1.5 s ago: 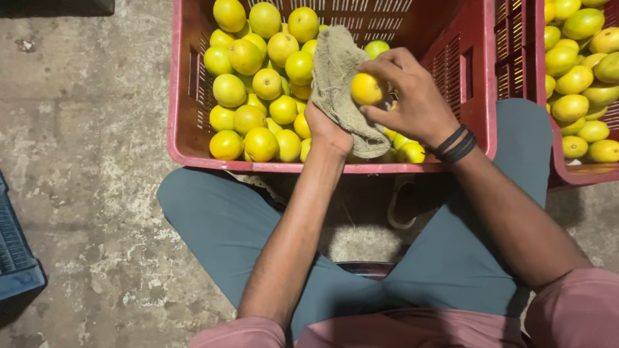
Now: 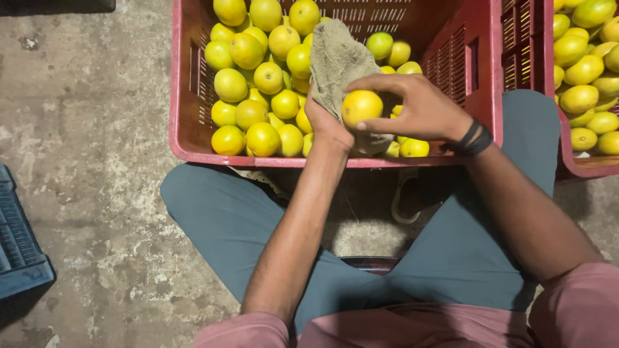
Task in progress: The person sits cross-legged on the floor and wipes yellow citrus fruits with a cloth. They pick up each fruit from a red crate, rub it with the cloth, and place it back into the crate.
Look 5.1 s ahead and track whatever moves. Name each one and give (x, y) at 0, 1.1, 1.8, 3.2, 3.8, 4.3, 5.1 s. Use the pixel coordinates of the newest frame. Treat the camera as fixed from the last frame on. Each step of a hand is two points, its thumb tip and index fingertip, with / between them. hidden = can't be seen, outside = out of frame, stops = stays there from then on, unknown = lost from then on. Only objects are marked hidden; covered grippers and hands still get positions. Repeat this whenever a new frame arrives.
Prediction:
grey-beige cloth: (339, 70) (314, 72) (308, 72) (342, 92) (340, 96) (344, 77) (363, 99)
greenish-yellow citrus fruit: hidden hidden hidden (370, 78) (367, 80) (369, 115) (475, 166)
left hand: (315, 79)/(337, 58) (275, 74)/(292, 45) (271, 79)/(289, 50) (314, 79)/(336, 55) (313, 83)/(333, 60) (316, 76)/(339, 57) (317, 79)/(341, 68)
right hand: (364, 128)/(348, 89) (366, 77)/(360, 58) (368, 113)/(383, 100) (364, 93)/(367, 57) (371, 81)/(374, 53) (369, 130)/(359, 98) (527, 168)/(430, 152)

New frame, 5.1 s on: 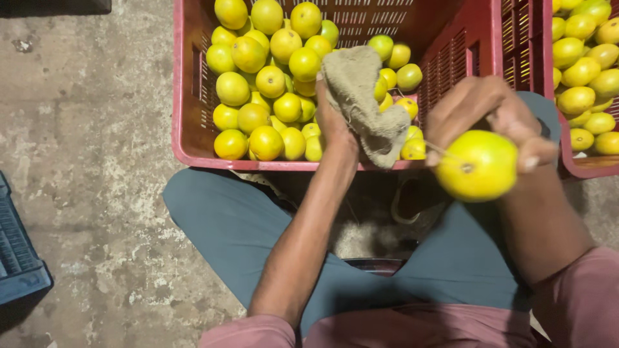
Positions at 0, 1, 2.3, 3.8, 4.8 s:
grey-beige cloth: (362, 99) (355, 75) (403, 92) (369, 95) (348, 85)
greenish-yellow citrus fruit: (477, 165) (398, 92) (458, 78) (400, 65) (368, 102)
left hand: (317, 78)/(341, 68) (302, 71)/(341, 50) (393, 70)/(398, 67) (336, 57)/(384, 58) (329, 68)/(358, 55)
right hand: (528, 167)/(432, 151) (369, 100)/(368, 73) (429, 58)/(436, 45) (383, 90)/(401, 29) (369, 127)/(364, 82)

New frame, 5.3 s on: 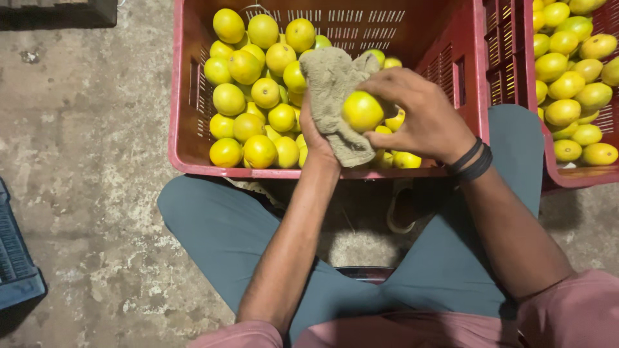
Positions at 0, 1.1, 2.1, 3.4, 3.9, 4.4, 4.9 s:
grey-beige cloth: (334, 97) (338, 91) (362, 96) (320, 72) (351, 95) (348, 91) (344, 85)
greenish-yellow citrus fruit: (363, 110) (364, 91) (417, 41) hidden hidden hidden hidden
yellow citrus fruit: hidden hidden hidden (372, 67) (368, 70) (364, 88) (358, 118)
left hand: (308, 84)/(338, 68) (322, 69)/(345, 57) (334, 76)/(365, 66) (279, 64)/(308, 42) (325, 68)/(350, 57) (321, 68)/(361, 59) (317, 80)/(348, 68)
right hand: (369, 134)/(360, 87) (363, 117)/(368, 72) (404, 64)/(439, 27) (369, 82)/(370, 45) (371, 92)/(376, 45) (382, 78)/(382, 66) (366, 133)/(360, 96)

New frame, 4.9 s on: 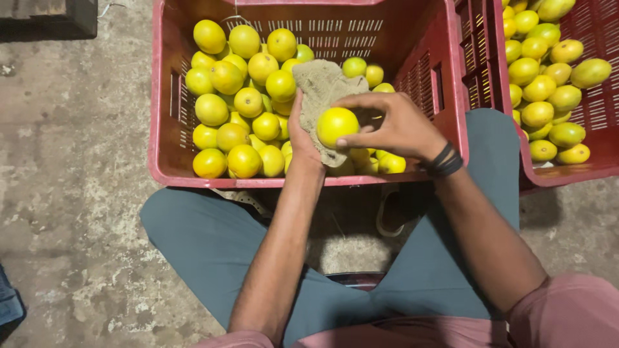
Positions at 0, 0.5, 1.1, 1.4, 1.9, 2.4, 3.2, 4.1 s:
grey-beige cloth: (324, 95) (329, 112) (326, 107) (319, 93) (324, 106) (316, 112) (319, 103) (320, 110)
yellow citrus fruit: (338, 127) (351, 92) (348, 77) (330, 120) (352, 86) (327, 84) (343, 89) (333, 89)
right hand: (345, 141)/(339, 105) (347, 110)/(356, 69) (346, 97)/(356, 52) (332, 122)/(338, 104) (349, 106)/(354, 63) (340, 116)/(336, 63) (337, 116)/(342, 67) (342, 90)/(348, 51)

